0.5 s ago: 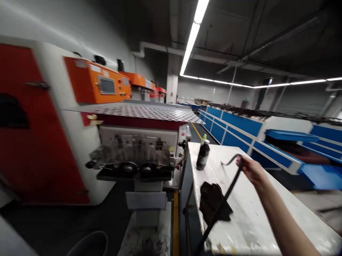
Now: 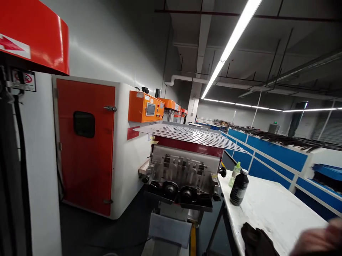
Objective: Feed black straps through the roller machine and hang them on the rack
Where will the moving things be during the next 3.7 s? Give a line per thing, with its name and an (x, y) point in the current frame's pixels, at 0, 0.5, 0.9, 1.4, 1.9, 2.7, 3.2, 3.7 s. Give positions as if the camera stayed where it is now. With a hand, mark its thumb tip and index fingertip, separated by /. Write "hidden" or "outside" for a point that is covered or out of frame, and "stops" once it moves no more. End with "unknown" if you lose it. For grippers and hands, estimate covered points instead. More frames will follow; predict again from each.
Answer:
black strap: hidden (175, 205) (172, 183) (182, 139) (172, 153) (180, 169) (187, 177) (187, 184)

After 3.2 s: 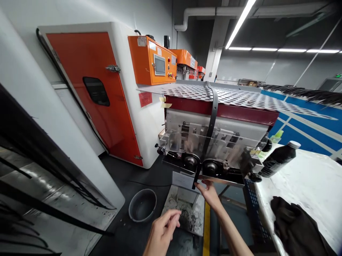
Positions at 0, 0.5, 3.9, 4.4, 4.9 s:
black strap: (206, 146) (206, 153) (192, 193) outside hidden
left hand: (177, 215)/(181, 215) (186, 225)/(188, 223) unknown
right hand: (196, 182)/(196, 180) (193, 213)/(195, 216) (193, 189)/(194, 190) outside unknown

